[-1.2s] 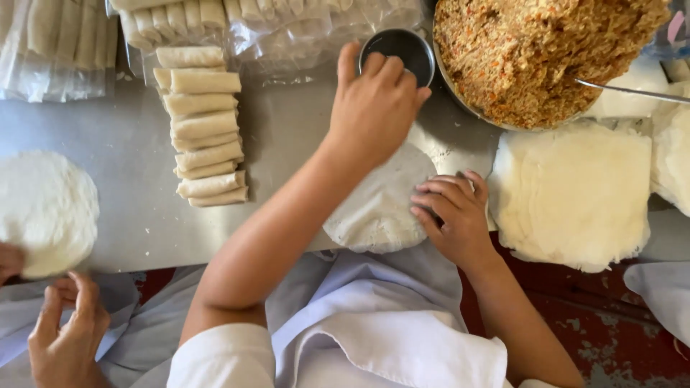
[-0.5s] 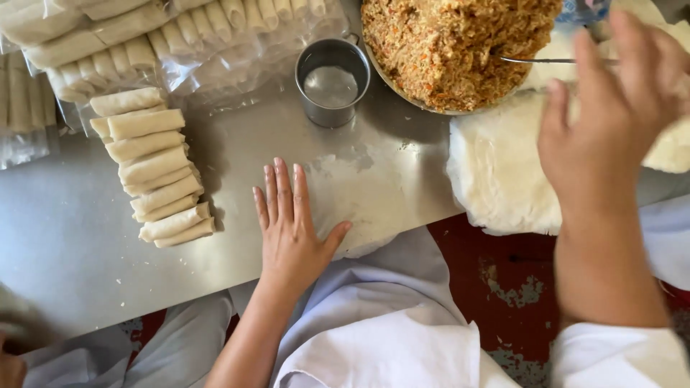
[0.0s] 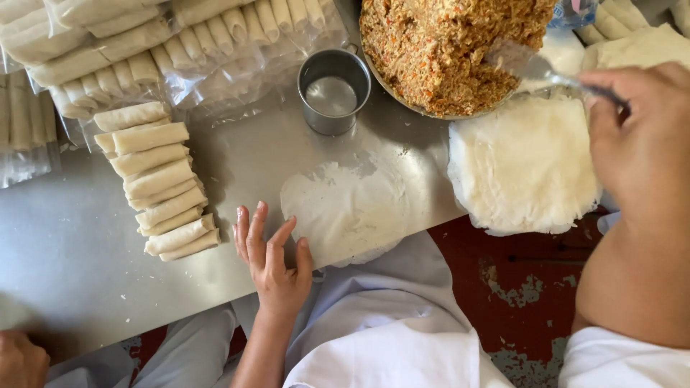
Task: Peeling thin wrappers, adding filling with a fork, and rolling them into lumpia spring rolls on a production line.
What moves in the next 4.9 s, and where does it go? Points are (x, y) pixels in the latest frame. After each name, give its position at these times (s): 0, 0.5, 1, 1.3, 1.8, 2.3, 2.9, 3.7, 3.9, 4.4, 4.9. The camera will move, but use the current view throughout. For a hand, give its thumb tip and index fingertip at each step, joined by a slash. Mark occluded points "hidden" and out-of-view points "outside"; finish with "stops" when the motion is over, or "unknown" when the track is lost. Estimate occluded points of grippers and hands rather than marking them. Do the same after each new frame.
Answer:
thin translucent lumpia wrapper: (347, 207) (347, 207) (347, 207) (347, 207) (347, 207) (347, 207) (347, 207) (342, 205) (359, 183) (349, 200) (350, 199)
metal fork: (552, 75) (533, 17) (382, 211) (382, 208) (555, 82) (529, 95) (392, 208) (518, 89) (523, 96) (536, 113) (536, 113)
left hand: (297, 238)/(296, 224) (293, 237)/(300, 228) (295, 240)/(295, 231) (310, 253)/(314, 247) (338, 263)/(330, 266) (338, 263)/(330, 266) (343, 273)/(335, 268) (331, 247)/(335, 253) (318, 187)/(321, 180) (316, 223)/(310, 192) (321, 225)/(319, 200)
right hand: (592, 99)/(586, 72) (553, 25)/(547, 4) (410, 209)/(398, 212) (414, 207)/(395, 202) (598, 91)/(586, 82) (566, 100)/(552, 88) (423, 199)/(414, 201) (569, 115)/(539, 100) (501, 108)/(490, 97) (380, 198)/(373, 193) (378, 205)/(373, 182)

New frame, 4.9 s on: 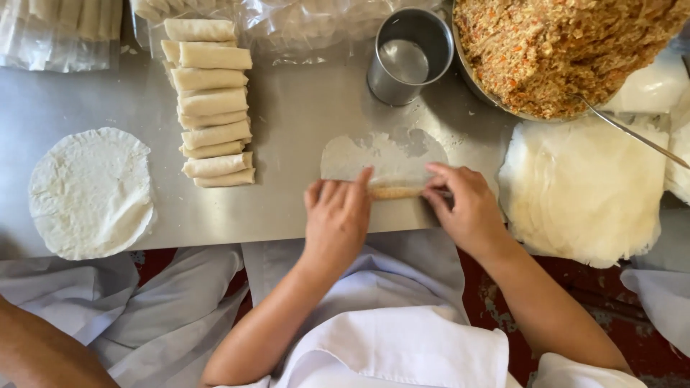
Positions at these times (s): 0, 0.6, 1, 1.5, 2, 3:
thin translucent lumpia wrapper: (390, 178) (376, 165) (372, 171) (388, 165) (389, 160) (391, 144)
left hand: (362, 195)/(368, 169) (368, 206)/(380, 169) (338, 185)/(346, 180) (371, 173)/(371, 169) (381, 176)/(383, 125) (375, 152)/(371, 138)
right hand: (421, 191)/(425, 166) (413, 179)/(404, 173) (402, 184)/(389, 182) (405, 165)/(400, 159) (398, 165)/(398, 149) (396, 153)/(395, 132)

